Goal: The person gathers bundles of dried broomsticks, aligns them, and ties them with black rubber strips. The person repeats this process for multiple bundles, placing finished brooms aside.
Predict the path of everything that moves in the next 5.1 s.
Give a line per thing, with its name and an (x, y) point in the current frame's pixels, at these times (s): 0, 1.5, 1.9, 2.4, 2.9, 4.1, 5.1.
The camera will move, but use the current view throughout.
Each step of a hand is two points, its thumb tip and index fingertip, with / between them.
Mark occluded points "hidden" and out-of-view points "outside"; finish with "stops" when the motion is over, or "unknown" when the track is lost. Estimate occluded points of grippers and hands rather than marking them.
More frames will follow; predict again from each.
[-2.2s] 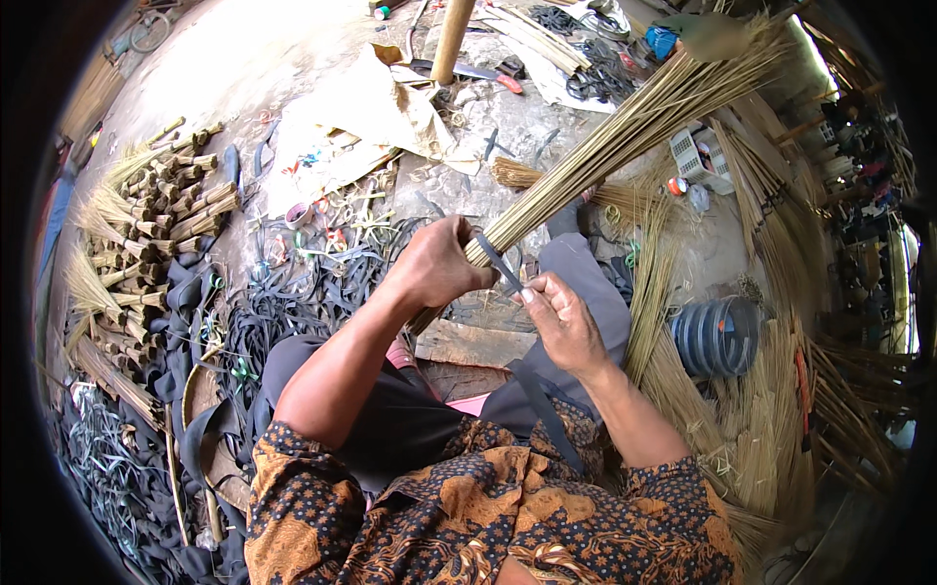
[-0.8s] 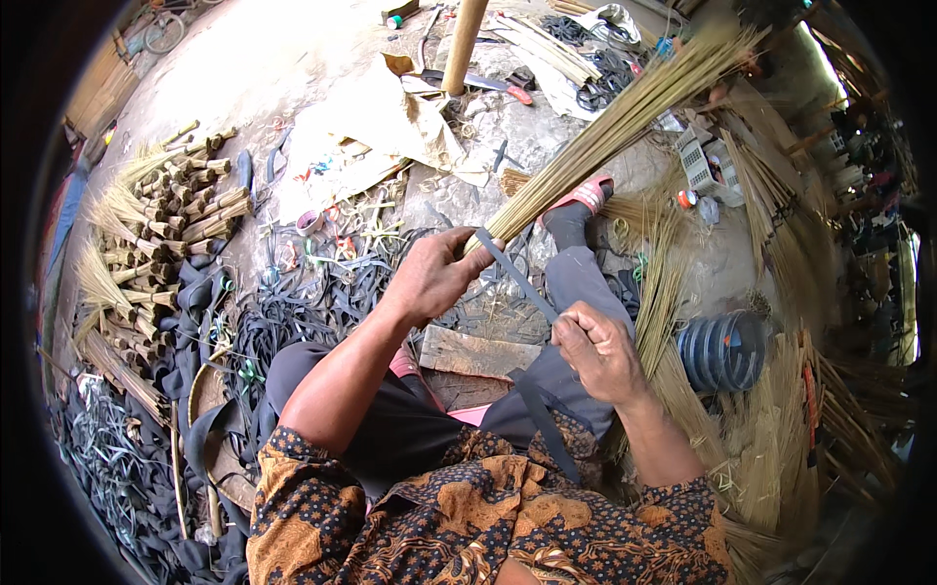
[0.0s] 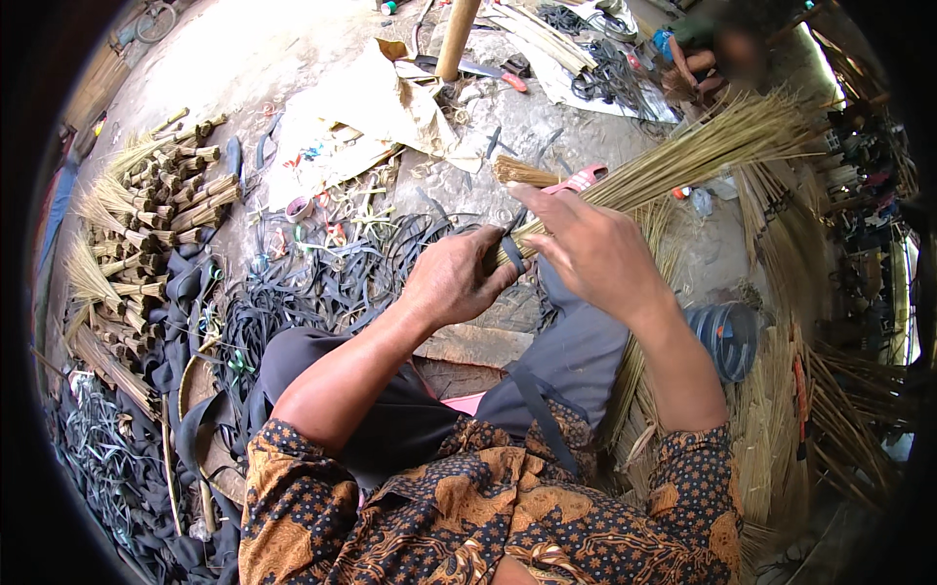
bundle of dried broomsticks: (637, 178) (525, 94) (520, 91) (488, 144) (525, 171) (423, 197) hidden
black rubber strip: (511, 250) (479, 195) (489, 192) (510, 293) (543, 319) hidden hidden
left hand: (514, 270)/(499, 243) (487, 206)/(482, 211) (490, 195)/(492, 183) (557, 209)/(542, 206) (599, 234)/(566, 249) (475, 309)/(464, 303) (275, 187)/(280, 189)
right hand: (541, 239)/(539, 222) (506, 205)/(517, 193) (502, 238)/(519, 199) (485, 365)/(491, 358) (492, 331)/(502, 329) (579, 332)/(574, 332) (633, 327)/(625, 324)

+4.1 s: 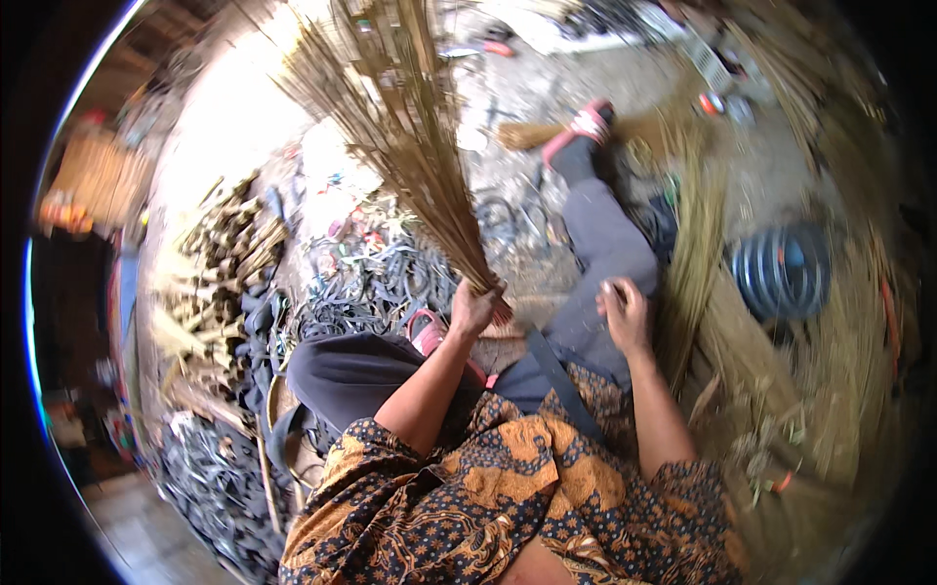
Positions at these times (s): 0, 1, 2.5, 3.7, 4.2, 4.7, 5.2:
bundle of dried broomsticks: (694, 256) (694, 256) (708, 218) (460, 159) (432, 160) (464, 227) (462, 206)
left hand: (502, 283)/(493, 278) (291, 225)/(301, 223) (327, 244)/(332, 250) (486, 149)/(509, 162) (501, 185)/(490, 191) (537, 275)/(536, 255) (554, 268)/(549, 256)
right hand: (607, 287)/(605, 288) (671, 271)/(664, 268) (657, 289)/(685, 298) (518, 257)/(525, 229) (415, 249)/(452, 105) (468, 238)/(466, 222) (468, 178)/(457, 164)

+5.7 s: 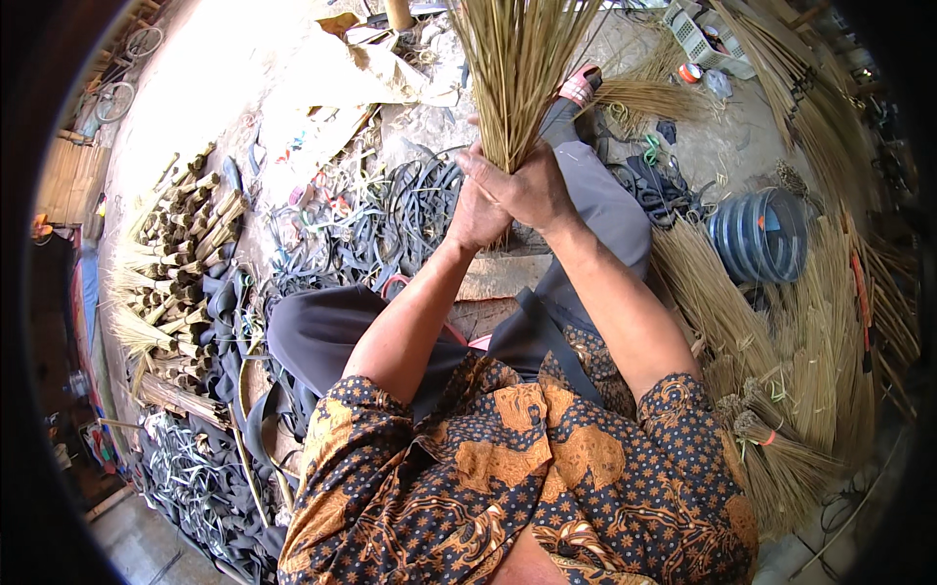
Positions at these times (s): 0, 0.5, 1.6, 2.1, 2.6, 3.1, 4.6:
bundle of dried broomsticks: (509, 110) (507, 102) (553, 99) (567, 78) (586, 38) (572, 40) (298, 117)
left hand: (522, 179)/(517, 156) (518, 184)/(516, 169) (560, 233)/(547, 227) (562, 229)/(543, 235) (545, 221)/(532, 223) (537, 240)/(530, 231) (342, 157)/(321, 172)
right hand: (466, 155)/(468, 139) (465, 151)/(465, 149) (519, 97)/(493, 79) (514, 112)/(503, 111) (511, 119)/(503, 120) (511, 115)/(494, 116) (498, 206)/(507, 210)

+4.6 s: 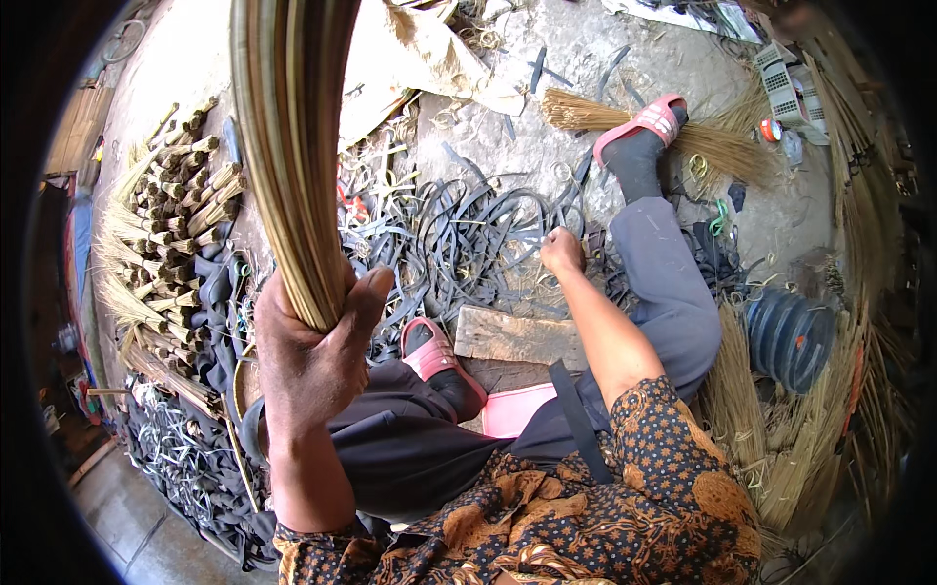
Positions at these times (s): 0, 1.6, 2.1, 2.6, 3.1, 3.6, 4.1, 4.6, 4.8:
bundle of dried broomsticks: (300, 190) (686, 189) (714, 187) (731, 334) (725, 221) (688, 182) (720, 324) (720, 293) (744, 258)
black rubber strip: (564, 212) (510, 260) (550, 313) (558, 380) (518, 289) (516, 305) (553, 381) (554, 393) (560, 346)
left hand: (378, 275)/(347, 305) (494, 273)/(477, 254) (537, 337)/(516, 307) (576, 439)/(568, 402) (525, 309)/(510, 295) (504, 283)/(493, 268) (549, 441)/(554, 399) (554, 417)/(559, 393) (562, 383)/(569, 354)
right hand: (541, 240)/(549, 245) (521, 280)/(528, 254) (592, 360)/(596, 352) (558, 361)/(561, 339) (510, 311)/(517, 295) (522, 371)/(518, 370) (577, 405)/(558, 374) (570, 413)/(553, 371) (573, 399)/(560, 352)

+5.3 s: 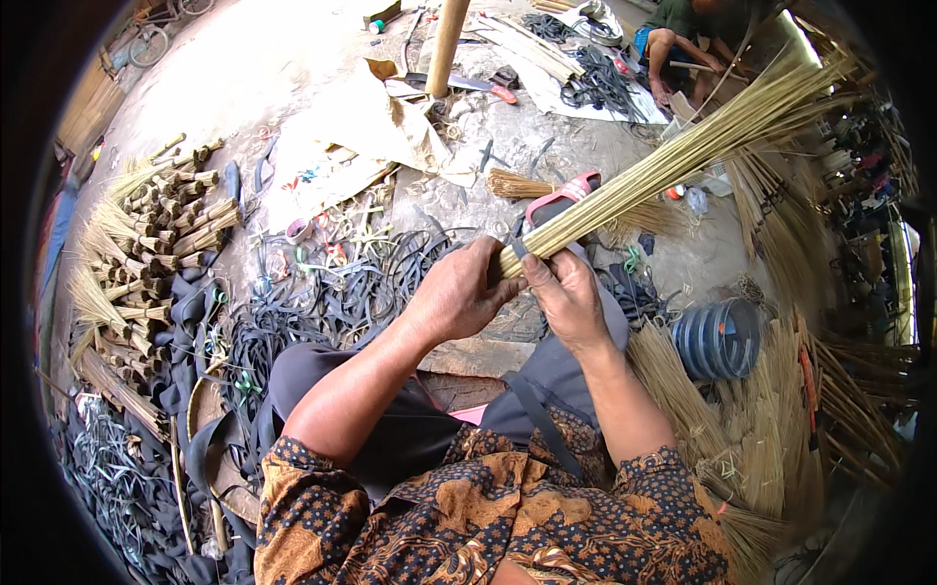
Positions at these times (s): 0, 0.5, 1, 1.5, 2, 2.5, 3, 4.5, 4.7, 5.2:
bundle of dried broomsticks: (622, 193) (600, 182) (651, 235) (639, 215) (592, 189) (539, 124) (537, 131) (513, 189) (493, 183) (415, 228)
black rubber strip: (520, 249) (512, 262) (530, 308) (518, 277) (507, 262) (491, 220) (493, 224) (531, 340) (536, 329) (522, 322)
left hand: (519, 288)/(500, 254) (505, 265)/(480, 259) (531, 298)/(541, 326) (516, 295)/(494, 278) (516, 274)/(494, 275) (501, 219)/(499, 225) (502, 227)/(501, 231) (579, 226)/(556, 243) (574, 206)/(554, 219) (488, 319)/(476, 334)
right hand: (531, 259)/(517, 257) (546, 291)/(547, 316) (552, 296)/(543, 293) (533, 259)/(537, 249) (534, 274)/(547, 277) (513, 245)/(527, 235) (515, 232)/(529, 222) (497, 381)/(504, 377) (507, 370)/(503, 344) (581, 341)/(575, 344)

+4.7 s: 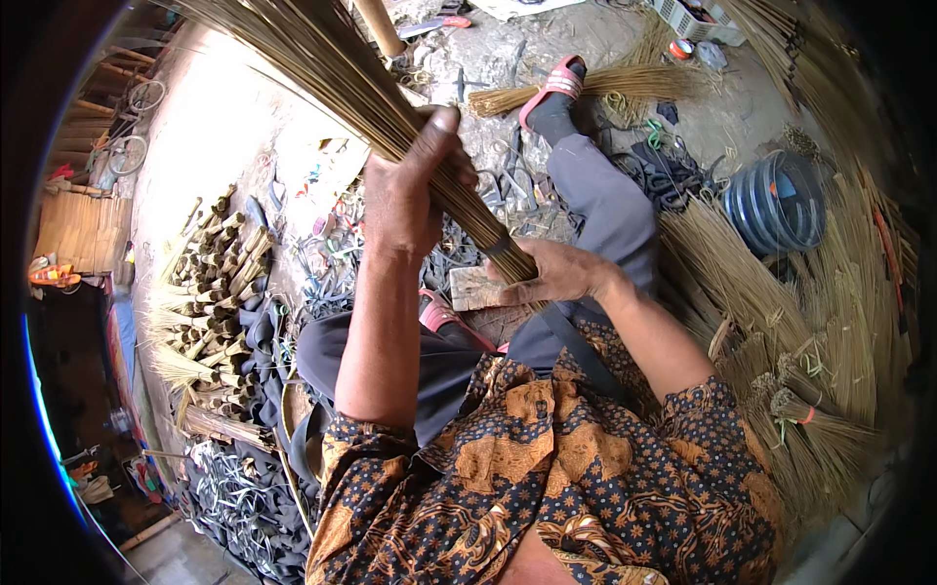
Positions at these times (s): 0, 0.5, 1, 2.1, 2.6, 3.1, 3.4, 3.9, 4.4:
bundle of dried broomsticks: (388, 124) (397, 185) (377, 118) (127, 344) hidden hidden hidden hidden hidden
black rubber strip: (501, 246) (504, 239) (506, 235) (138, 341) hidden hidden hidden hidden hidden
left hand: (443, 108)/(450, 128) (503, 243)/(496, 262) (491, 193)/(489, 201) (135, 366)/(145, 357) (310, 137)/(325, 142) (366, 156)/(371, 161) (381, 144)/(386, 147) (455, 118)/(453, 124) (420, 129)/(415, 137)
right hand: (503, 294)/(501, 267) (602, 238)/(600, 243) (513, 271)/(533, 231) (563, 230)/(562, 235) (566, 246)/(566, 246) (592, 247)/(586, 244) (707, 289)/(706, 283) (696, 542)/(690, 551) (639, 551)/(628, 565)

